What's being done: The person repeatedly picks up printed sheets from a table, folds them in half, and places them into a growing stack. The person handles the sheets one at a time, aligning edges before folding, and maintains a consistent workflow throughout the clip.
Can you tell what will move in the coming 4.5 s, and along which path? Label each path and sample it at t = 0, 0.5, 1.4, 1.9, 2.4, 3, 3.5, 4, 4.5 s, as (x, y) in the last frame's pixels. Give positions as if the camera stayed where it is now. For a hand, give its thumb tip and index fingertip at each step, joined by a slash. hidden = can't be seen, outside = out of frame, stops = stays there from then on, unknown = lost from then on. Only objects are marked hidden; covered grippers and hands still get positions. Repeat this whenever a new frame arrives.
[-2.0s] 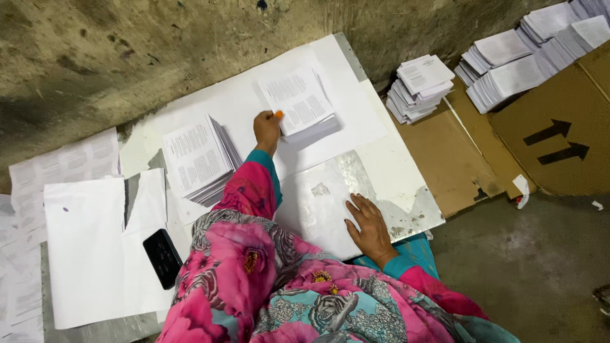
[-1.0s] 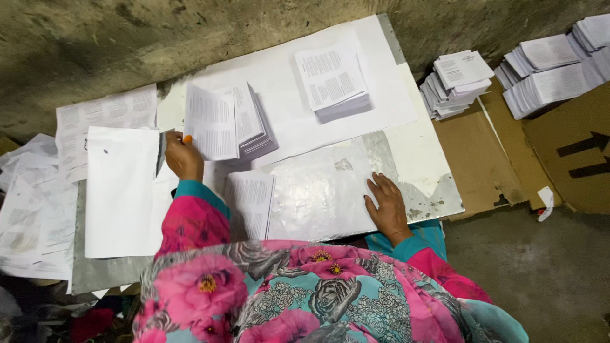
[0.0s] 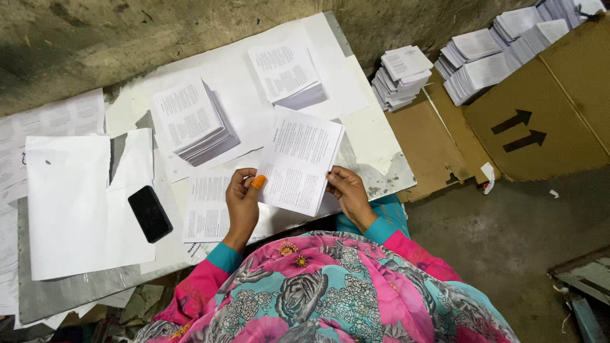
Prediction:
left hand: (262, 178)/(258, 174) (269, 182)/(265, 179) (280, 177)/(278, 170) (294, 187)/(299, 174) (297, 191)/(306, 177) (318, 196)/(321, 183) stops
right hand: (328, 175)/(324, 169) (333, 172)/(328, 167) (322, 164)/(328, 146) (320, 164)/(325, 146) (320, 165)/(325, 145) (320, 166)/(323, 147) (327, 178)/(341, 156) (330, 178)/(338, 172) (325, 176)/(329, 171)

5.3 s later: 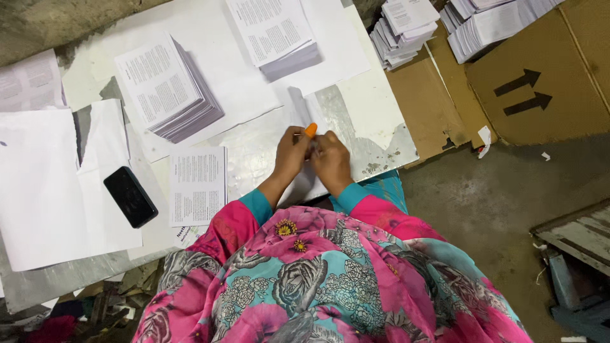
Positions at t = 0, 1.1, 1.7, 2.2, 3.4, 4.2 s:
folded printed sheet: (301, 119) (286, 140) stops
left hand: (315, 131)/(310, 133) (270, 150)/(247, 124) (271, 149)/(275, 135) stops
right hand: (317, 151)/(314, 144) (296, 165)/(301, 144) (307, 167)/(310, 147) (305, 147)/(305, 130) (322, 150)/(315, 149) (329, 172)/(326, 175)

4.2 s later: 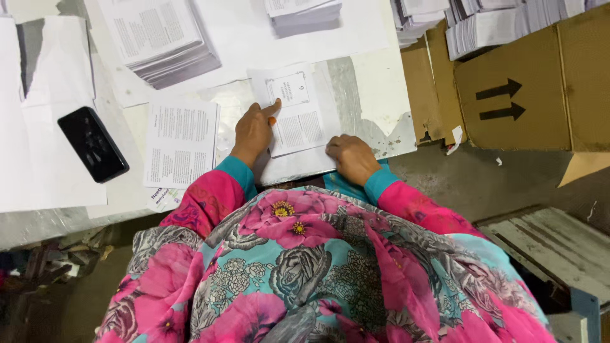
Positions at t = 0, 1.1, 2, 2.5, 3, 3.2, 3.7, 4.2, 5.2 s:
folded printed sheet: (291, 110) (290, 108) (292, 108) (293, 108) (292, 108) (294, 109) (292, 108) (295, 107) (319, 30)
left hand: (272, 118)/(278, 102) (281, 133)/(281, 100) (277, 151)/(278, 103) (273, 143)/(279, 101) (265, 135)/(278, 100) (264, 136)/(278, 100) (264, 133)/(280, 99) (278, 148)/(280, 102) (135, 48)/(104, 29)
right hand: (334, 152)/(329, 155) (309, 168)/(286, 152) (341, 163)/(324, 145) (337, 139)/(322, 121) (332, 107)/(314, 84) (330, 92)/(311, 71) (348, 131)/(321, 114) (346, 168)/(330, 151) (324, 53)/(333, 49)

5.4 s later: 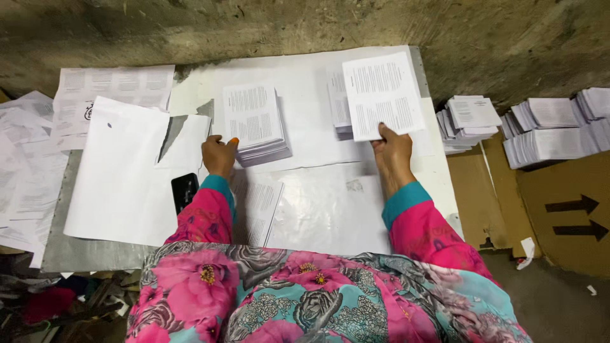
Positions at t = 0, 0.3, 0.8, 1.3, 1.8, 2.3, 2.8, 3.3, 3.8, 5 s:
folded printed sheet: (383, 96) (368, 113) stops
folded printed sheet: (251, 114) (241, 114) (309, 157) (343, 181) (351, 189) (355, 212) (345, 199) (356, 203) (357, 201) (333, 193)
left hand: (236, 141)/(221, 139) (219, 142)/(212, 137) (270, 189)/(263, 183) (299, 210)/(294, 203) (307, 216)/(302, 209) (361, 253)/(345, 205) (296, 215)/(299, 200) (296, 217)/(300, 207) (297, 215)/(301, 204) (317, 200)/(323, 198)
right hand: (379, 122)/(386, 118) (352, 181)/(352, 176) (346, 181)/(340, 176) (369, 195)/(366, 192) (376, 205)/(373, 199) (349, 220)/(351, 209) (397, 213)/(401, 202) (419, 219)/(425, 209) (416, 216)/(423, 206) (348, 205)/(343, 201)

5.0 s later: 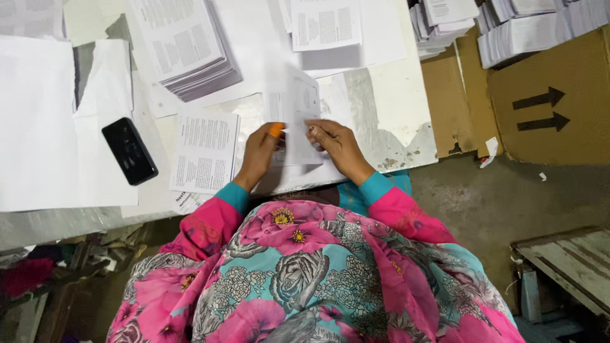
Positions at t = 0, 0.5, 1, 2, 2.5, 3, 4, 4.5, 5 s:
left hand: (278, 128)/(285, 125) (274, 152)/(252, 120) (274, 153)/(259, 132) (268, 150)/(264, 143) (270, 151)/(265, 142) (272, 152)/(265, 142) (273, 147)/(277, 114) (268, 141)/(275, 111) (263, 140)/(274, 111)
right hand: (311, 128)/(306, 124) (317, 157)/(313, 142) (319, 158)/(313, 143) (318, 161)/(314, 142) (320, 160)/(315, 143) (321, 155)/(317, 143) (314, 150)/(316, 133) (319, 128)/(318, 106) (323, 114)/(319, 92)

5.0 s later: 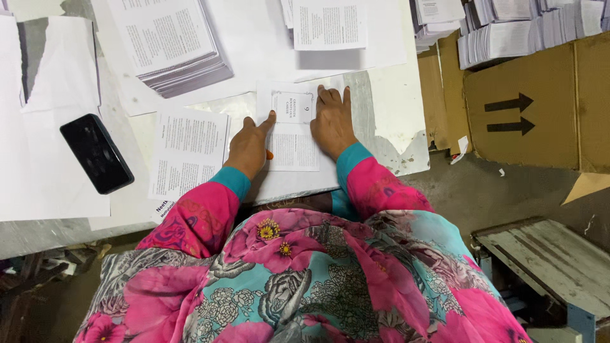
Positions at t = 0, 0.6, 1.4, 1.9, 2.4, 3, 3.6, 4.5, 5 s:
right hand: (322, 118)/(319, 94) (326, 130)/(320, 137) (325, 180)/(316, 176) (322, 160)/(325, 158) (320, 139)/(324, 138) (324, 95)/(326, 95) (323, 116)/(316, 108) (324, 176)/(315, 168) (325, 170)/(328, 146)

